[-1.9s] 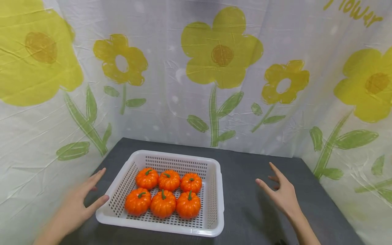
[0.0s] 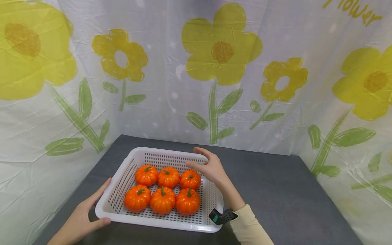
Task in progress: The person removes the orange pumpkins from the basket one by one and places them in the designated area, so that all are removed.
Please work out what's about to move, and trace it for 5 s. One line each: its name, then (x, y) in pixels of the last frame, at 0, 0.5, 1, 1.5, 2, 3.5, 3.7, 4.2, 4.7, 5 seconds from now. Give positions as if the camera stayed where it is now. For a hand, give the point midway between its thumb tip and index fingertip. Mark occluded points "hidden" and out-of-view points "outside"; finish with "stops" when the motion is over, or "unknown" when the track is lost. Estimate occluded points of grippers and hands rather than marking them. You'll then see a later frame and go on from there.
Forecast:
small orange pumpkin: (190, 180) (190, 180) (189, 180) (188, 181) (187, 180) (230, 149) (231, 153) (225, 158) stops
right hand: (187, 155) (185, 171) (189, 177) (188, 180) (187, 179) (228, 149) (229, 153) (223, 157) stops

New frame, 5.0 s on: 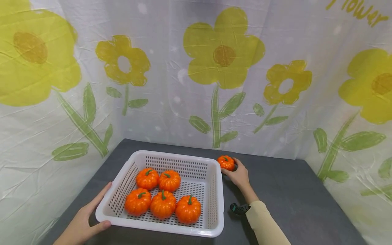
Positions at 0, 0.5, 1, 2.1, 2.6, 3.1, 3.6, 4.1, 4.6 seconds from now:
right hand: (224, 163) (228, 160) (224, 148) (177, 137) (166, 155) (166, 173) (170, 181) (171, 180) (169, 176)

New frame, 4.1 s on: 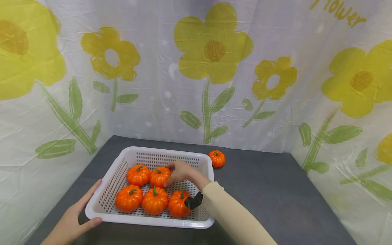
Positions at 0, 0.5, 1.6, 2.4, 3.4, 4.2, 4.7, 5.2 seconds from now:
orange pumpkin: (160, 177) (160, 174) (171, 151) (210, 142) (233, 155) (233, 159) stops
right hand: (162, 176) (161, 172) (173, 152) (212, 145) (235, 157) (234, 162) stops

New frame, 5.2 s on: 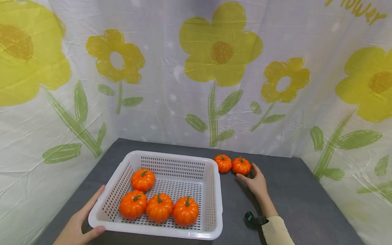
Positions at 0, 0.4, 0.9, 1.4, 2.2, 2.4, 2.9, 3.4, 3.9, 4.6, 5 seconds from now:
orange pumpkin: (143, 180) (143, 180) (143, 180) (143, 180) (143, 180) (143, 180) (143, 180) (143, 181) (142, 180) (144, 172) (145, 158)
right hand: (242, 168) (241, 158) (219, 139) (188, 130) (147, 145) (146, 153) (146, 173) (145, 179) (144, 177) (146, 168) (148, 156)

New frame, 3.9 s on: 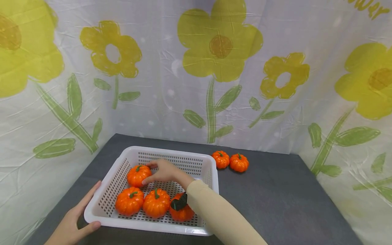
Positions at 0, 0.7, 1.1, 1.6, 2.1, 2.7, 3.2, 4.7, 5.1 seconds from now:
orange pumpkin: (139, 176) (140, 168) (142, 154) (148, 152) (177, 152) (215, 148) (228, 158) (225, 176) (225, 176)
right hand: (141, 174) (143, 164) (145, 152) (151, 150) (180, 150) (216, 148) (230, 158) (224, 175) (224, 175)

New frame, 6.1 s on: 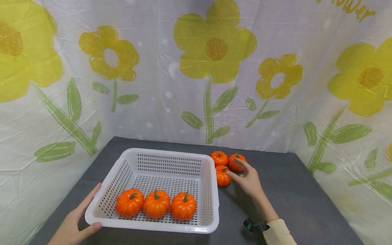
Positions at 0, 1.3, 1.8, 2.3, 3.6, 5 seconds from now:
orange pumpkin: (184, 206) (184, 206) (184, 206) (184, 206) (184, 208) (185, 188)
right hand: (226, 165) (184, 152) (165, 173) (169, 187) (181, 202) (183, 182)

